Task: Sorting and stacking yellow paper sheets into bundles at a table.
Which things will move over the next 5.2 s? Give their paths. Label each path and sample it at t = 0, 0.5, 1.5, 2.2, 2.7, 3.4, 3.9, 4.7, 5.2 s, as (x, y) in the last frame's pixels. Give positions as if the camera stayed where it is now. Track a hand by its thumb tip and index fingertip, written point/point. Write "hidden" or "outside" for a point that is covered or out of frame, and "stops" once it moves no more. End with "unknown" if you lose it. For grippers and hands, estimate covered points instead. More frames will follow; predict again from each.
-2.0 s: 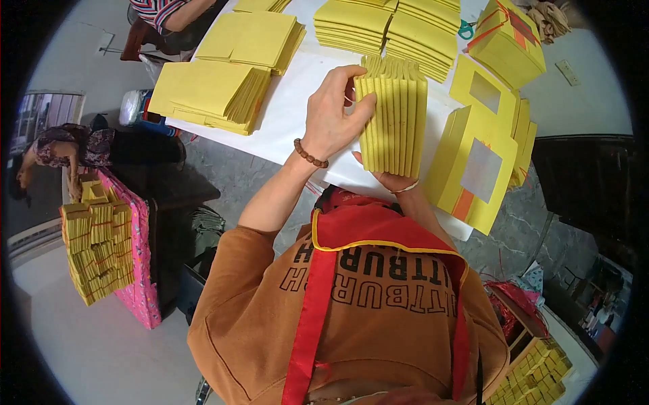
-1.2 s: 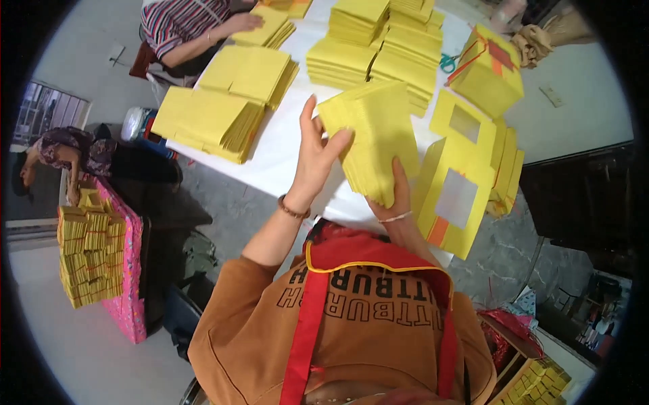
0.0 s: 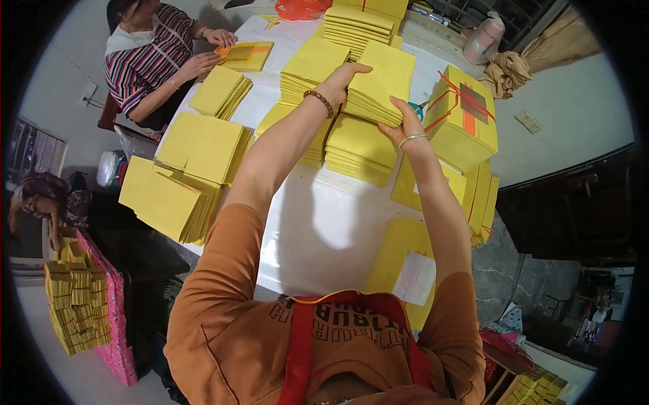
stack of folded yellow paper: (379, 81) (372, 81) (378, 88) (374, 87) (367, 88) (367, 88) hidden hidden hidden
left hand: (373, 66)/(378, 71) (362, 72)/(366, 72) (368, 87)/(368, 81) (379, 95)/(379, 87) (382, 197)/(387, 186) (377, 249)/(380, 235) (375, 251)/(376, 235) (383, 306)/(384, 302) (382, 298)/(382, 298)
right hand: (392, 96)/(390, 96) (381, 92)/(385, 96) (379, 100)/(384, 105) (406, 115)/(408, 119) (455, 203)/(445, 192) (444, 270)/(427, 258) (456, 274)/(446, 255) (421, 296)/(416, 293) (441, 294)/(421, 292)

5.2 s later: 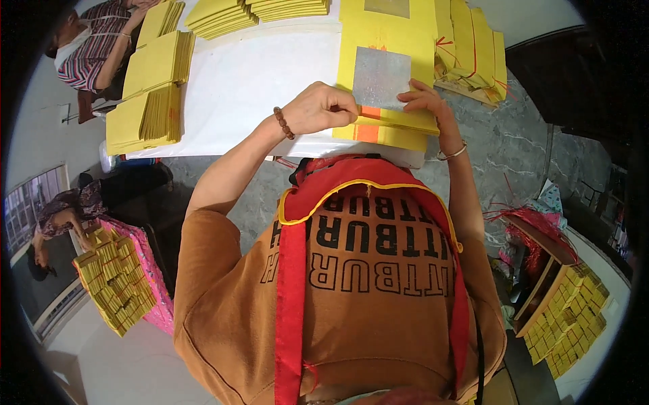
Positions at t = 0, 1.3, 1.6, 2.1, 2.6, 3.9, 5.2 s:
yellow foil-printed paper packet: (386, 79) (387, 77) (382, 77) (382, 76) (382, 74) (282, 53) (281, 74)
left hand: (349, 117)/(352, 119) (341, 87)/(344, 91) (345, 82)/(346, 89) (345, 79)/(331, 88) (386, 127)/(399, 84) (283, 72)/(290, 47) (355, 128)/(353, 120)
right hand: (431, 102)/(408, 109) (415, 104)/(420, 85) (412, 99)/(419, 80) (412, 94)/(418, 81) (411, 92)/(419, 81) (438, 108)/(440, 93) (426, 105)/(409, 105)

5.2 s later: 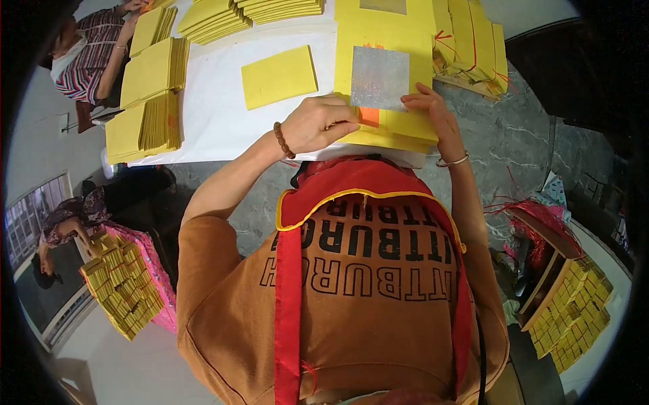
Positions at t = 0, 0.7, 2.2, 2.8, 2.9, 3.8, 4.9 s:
yellow foil-printed paper packet: (384, 83) (383, 77) (381, 83) (382, 80) (381, 81) (378, 82) (277, 76)
left hand: (354, 131)/(352, 123) (348, 120)/(352, 121) (348, 97)/(347, 96) (380, 124)/(393, 92) (387, 139)/(405, 104) (382, 115)/(400, 86) (287, 102)/(295, 71)
right hand: (426, 106)/(408, 105) (437, 99)/(409, 101) (416, 102)/(420, 82) (415, 100)/(421, 82) (415, 101)/(420, 82) (432, 129)/(435, 100) (403, 126)/(400, 106)

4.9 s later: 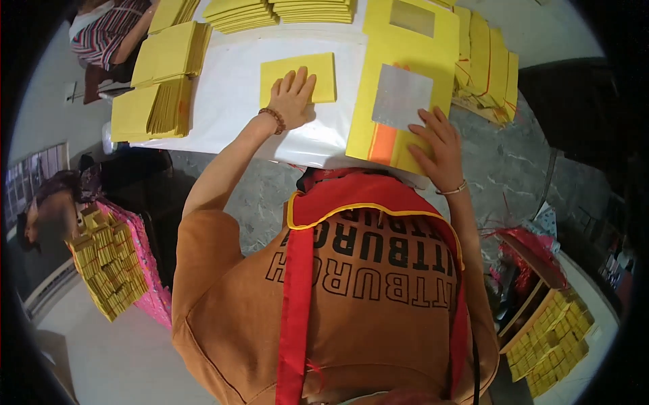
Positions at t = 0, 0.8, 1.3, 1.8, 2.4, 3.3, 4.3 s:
yellow foil-printed paper packet: hidden (407, 102) (406, 101) (407, 102) (407, 117) (397, 111) (397, 112)
left hand: (302, 106)/(315, 76) (370, 141)/(371, 137) (368, 136)/(369, 138) (367, 137)/(379, 116) (365, 129)/(361, 124) (361, 123)/(352, 91) (394, 152)/(413, 123)
right hand: (414, 147)/(415, 129) (446, 130)/(422, 126) (462, 130)/(423, 122) (427, 136)/(425, 123) (431, 147)/(429, 139) (423, 127)/(432, 107) (430, 151)/(426, 127)

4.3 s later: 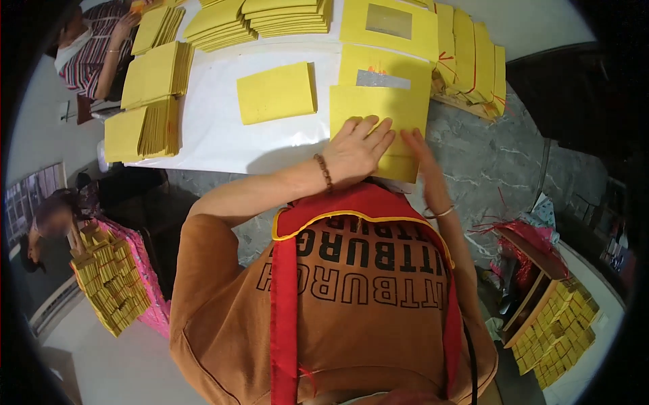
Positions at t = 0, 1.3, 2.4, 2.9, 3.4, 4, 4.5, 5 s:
yellow foil-printed paper packet: (377, 120) (277, 93) stops
left hand: (378, 160)/(395, 130) (294, 116)/(290, 92) (343, 149)/(344, 145) (345, 144)/(345, 144) (337, 128)/(356, 113) (347, 132)/(338, 132) (350, 123)/(343, 115) (377, 176)/(397, 135)
right hand: (413, 157)/(409, 132) (398, 149)/(396, 136) (431, 133)/(403, 135) (428, 139)/(404, 131) (412, 147)/(408, 136) (410, 142)/(412, 126) (409, 137)/(418, 114) (409, 136)/(419, 113)

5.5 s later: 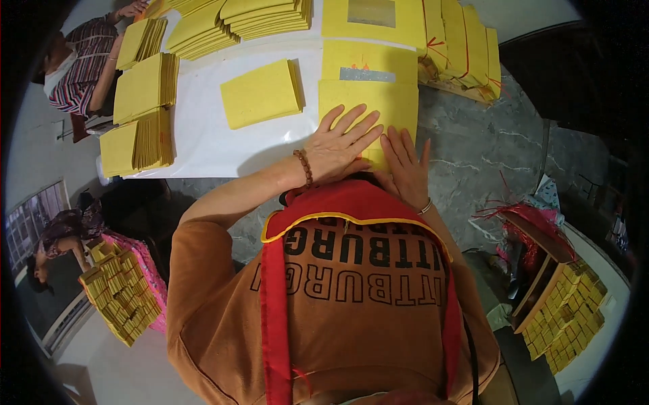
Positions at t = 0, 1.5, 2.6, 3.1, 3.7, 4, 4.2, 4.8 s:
yellow foil-printed paper packet: (368, 119) (262, 94) stops
yellow foil-printed paper packet: hidden hidden (369, 97) (369, 100) (370, 96) (372, 97) (372, 115) (373, 113)
left hand: (368, 168)/(382, 128) (271, 118)/(275, 87) (336, 143)/(337, 141) (336, 167)/(356, 155) (337, 143)/(334, 136) (328, 132)/(341, 109) (322, 144)/(337, 131) (331, 116)/(327, 122)
right hand: (377, 170)/(384, 137) (393, 142)/(391, 131) (423, 125)/(397, 129) (397, 147)/(393, 130) (400, 145)/(396, 123) (404, 133)/(401, 118) (409, 159)/(409, 149) (404, 129)/(411, 109)

